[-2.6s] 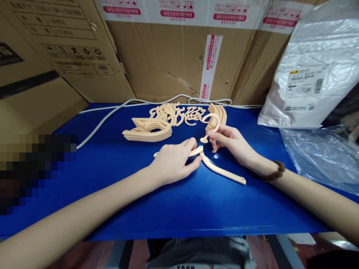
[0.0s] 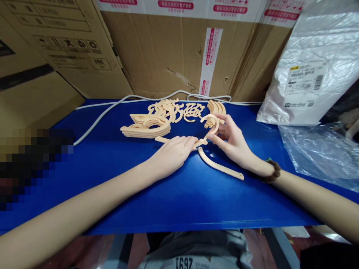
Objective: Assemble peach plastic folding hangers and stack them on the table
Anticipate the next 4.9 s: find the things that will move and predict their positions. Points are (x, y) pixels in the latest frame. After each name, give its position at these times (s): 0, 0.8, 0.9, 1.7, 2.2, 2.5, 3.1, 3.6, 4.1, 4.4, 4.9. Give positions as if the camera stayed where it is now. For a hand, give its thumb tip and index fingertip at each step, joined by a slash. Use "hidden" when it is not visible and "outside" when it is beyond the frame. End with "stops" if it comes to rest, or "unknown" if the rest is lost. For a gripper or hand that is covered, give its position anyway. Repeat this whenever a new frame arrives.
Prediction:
peach hanger hook: (215, 122) (212, 123) (211, 123) (214, 123) (213, 124) (213, 124) (213, 125) (207, 122) (202, 121) (197, 122) (205, 128)
peach hanger arm: (165, 140) (166, 142) (166, 142) (165, 142) (165, 141) (165, 140) (165, 140) (184, 151) (180, 155) (178, 155) (178, 159)
peach hanger arm: (220, 168) (220, 168) (220, 168) (220, 168) (220, 168) (220, 168) (220, 168) (221, 168) (213, 155) (209, 150) (214, 151)
left hand: (197, 148)/(197, 145) (197, 148)/(196, 148) (197, 149)/(196, 148) (198, 149)/(195, 149) (198, 150)/(194, 149) (197, 150)/(194, 149) (197, 150)/(194, 150) (196, 148)/(197, 143) (200, 145)/(196, 146) (198, 139)/(197, 141) (204, 146)/(202, 147)
right hand: (208, 135)/(210, 118) (208, 135)/(207, 119) (207, 135)/(206, 120) (208, 136)/(207, 117) (208, 137)/(206, 116) (207, 137)/(205, 116) (207, 138)/(204, 118) (201, 150)/(202, 126) (209, 155)/(211, 155) (208, 152)/(210, 152) (208, 155)/(210, 153)

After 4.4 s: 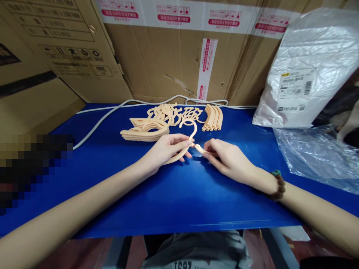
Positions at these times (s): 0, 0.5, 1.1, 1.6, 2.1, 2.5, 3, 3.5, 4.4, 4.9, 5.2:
peach hanger hook: (195, 126) (201, 132) (200, 131) (196, 126) (202, 134) (202, 133) (199, 130) (201, 133) (204, 132) (205, 133) (203, 130)
peach hanger arm: (176, 158) (176, 162) (177, 164) (174, 161) (176, 168) (178, 166) (178, 163) (177, 164) (185, 155) (152, 153) (152, 154)
peach hanger arm: (206, 152) (211, 153) (209, 157) (211, 152) (210, 155) (209, 157) (206, 156) (206, 158) (211, 155) (213, 145) (209, 131)
left hand: (195, 142)/(195, 144) (201, 148)/(199, 150) (199, 152)/(195, 153) (197, 144)/(195, 145) (198, 152)/(198, 153) (198, 153)/(197, 154) (200, 150)/(195, 152) (198, 153)/(196, 154) (201, 152)/(200, 151) (197, 159)/(189, 155) (196, 158)/(189, 155)
right hand: (205, 154)/(207, 155) (205, 157)/(207, 155) (204, 162)/(207, 162) (207, 156)/(206, 153) (205, 158)/(205, 156) (205, 160)/(204, 159) (206, 160)/(206, 160) (205, 160)/(205, 159) (206, 157)/(204, 157) (207, 154)/(210, 145) (209, 152)/(208, 146)

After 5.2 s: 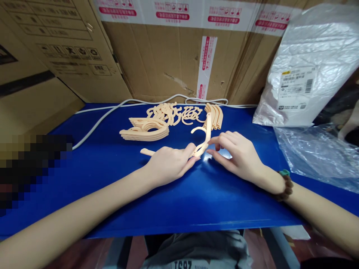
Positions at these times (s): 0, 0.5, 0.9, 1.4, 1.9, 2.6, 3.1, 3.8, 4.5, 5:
peach hanger hook: (203, 129) (204, 134) (207, 143) (208, 144) (209, 143) (211, 135) (214, 139) (214, 136) (211, 138) (210, 140)
peach hanger arm: (151, 153) (207, 165) (207, 158) (208, 156) (208, 155) (199, 160) (201, 156) stops
peach hanger arm: (209, 130) (207, 130) (205, 137) (207, 140) (208, 138) (216, 130) (221, 135) (219, 130) (217, 132) (215, 134)
small peach hanger extension clip: hidden hidden hidden hidden hidden (167, 100) (198, 128) (191, 152) (189, 158) (189, 159)
left hand: (196, 157)/(189, 155) (204, 169)/(197, 164) (199, 160)/(193, 157) (195, 157)/(195, 155) (175, 105)/(168, 106) (168, 93)/(165, 96) (197, 129)/(192, 137) (189, 154)/(185, 160) (193, 160)/(182, 159) (191, 159)/(182, 158)
right hand: (209, 152)/(208, 145) (211, 146)/(213, 147) (217, 144)/(215, 144) (221, 141)/(216, 140) (216, 142)/(213, 137) (205, 164)/(205, 162) (207, 161)/(209, 160) (206, 160)/(202, 153) (205, 161)/(204, 155) (206, 162)/(203, 158)

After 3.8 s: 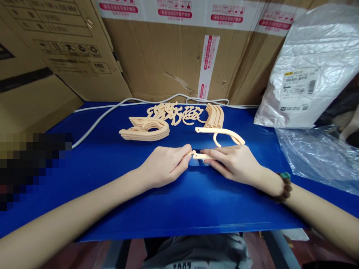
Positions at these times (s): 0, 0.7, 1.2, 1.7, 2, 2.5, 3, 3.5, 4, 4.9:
peach hanger hook: (215, 137) (213, 139) (212, 140) (211, 141) (212, 141) (212, 141) (209, 141) (213, 141) (205, 137) (208, 139)
peach hanger arm: (204, 157) (204, 158) (204, 159) (203, 162) (203, 161) (203, 160) (201, 163) (201, 159) (205, 151) (210, 174)
peach hanger arm: (221, 131) (219, 133) (217, 135) (217, 135) (217, 135) (217, 135) (214, 134) (218, 136) (209, 132) (211, 132)
small peach hanger extension clip: (192, 152) (190, 158) (190, 160) (188, 162) (187, 161) (187, 161) (186, 165) (187, 160) (181, 156) (160, 155)
left hand: (190, 155)/(186, 161) (194, 161)/(183, 160) (193, 160)/(183, 159) (193, 163)/(181, 163) (192, 161)/(179, 162) (191, 160)/(178, 163) (192, 166)/(179, 165) (192, 159)/(180, 161) (188, 153)/(177, 156) (181, 182)/(183, 181)
right hand: (208, 162)/(203, 154) (206, 163)/(205, 156) (207, 163)/(204, 158) (207, 165)/(202, 159) (206, 166)/(203, 159) (205, 164)/(202, 159) (205, 166)/(202, 161) (205, 163)/(204, 158) (220, 141)/(220, 140) (220, 143)/(214, 140)

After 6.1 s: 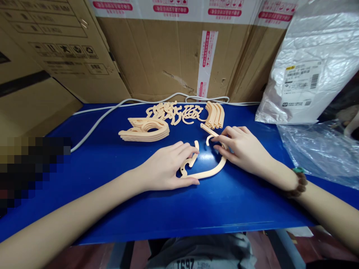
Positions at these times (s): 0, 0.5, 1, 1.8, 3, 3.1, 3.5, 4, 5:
peach hanger hook: (209, 139) (208, 139) (207, 141) (201, 154) (191, 151) (191, 152) (190, 157) stops
peach hanger arm: (208, 173) (204, 173) (202, 168) (190, 168) (188, 141) stops
peach hanger arm: (212, 132) (212, 132) (211, 135) (207, 160) (188, 160) (188, 160) (190, 166) stops
small peach hanger extension clip: (194, 158) (197, 158) (200, 157) (194, 153) (193, 143) stops
small peach hanger extension clip: hidden hidden hidden hidden hidden hidden hidden (176, 109) (175, 96)
left hand: (200, 183)/(198, 156) (195, 177)/(199, 160) (189, 168)/(199, 155) (186, 153)/(190, 148) (182, 146)/(187, 151) stops
right hand: (216, 147)/(212, 141) (215, 148)/(212, 142) (215, 149)/(211, 143) (210, 166)/(205, 166) (210, 161)/(202, 156) (211, 160)/(201, 154) (211, 162)/(201, 157) (179, 110)/(179, 111) (173, 97)/(176, 102)

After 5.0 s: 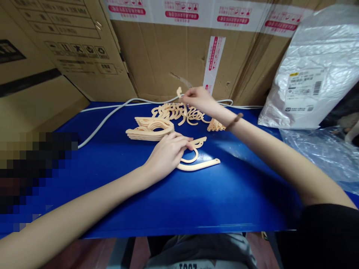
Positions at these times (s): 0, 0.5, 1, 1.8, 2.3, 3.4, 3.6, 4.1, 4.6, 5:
peach hanger arm: (194, 141) (187, 144) (180, 147) (181, 146) stops
peach hanger arm: (198, 167) (207, 164) (211, 161) (208, 156) (211, 157) (210, 156) (210, 157) (210, 157) (211, 159) (211, 160)
small peach hanger extension clip: (199, 144) hidden hidden hidden (204, 138) (203, 139) (202, 142) (202, 143) (204, 144) (205, 144)
small peach hanger extension clip: (182, 98) (229, 125) (221, 146) (226, 152) (224, 155) (224, 155) (222, 155) (221, 155) (219, 157) (219, 159)
left hand: (186, 146)/(192, 151) (215, 175)/(210, 156) (211, 166)/(207, 163) (210, 160)/(205, 158) (210, 162)/(208, 158) (210, 162)/(207, 158) (209, 162)/(210, 155) (208, 162)/(211, 155) (209, 164)/(208, 162) (210, 164)/(208, 163)
right hand: (180, 99)/(183, 103) (230, 125)/(223, 135) (223, 148)/(226, 156) (218, 157)/(225, 162) (221, 158)/(221, 160) (219, 158)/(222, 163) (219, 159)/(223, 162) (219, 159)/(223, 161) (219, 161)/(224, 159) (220, 162)/(222, 157)

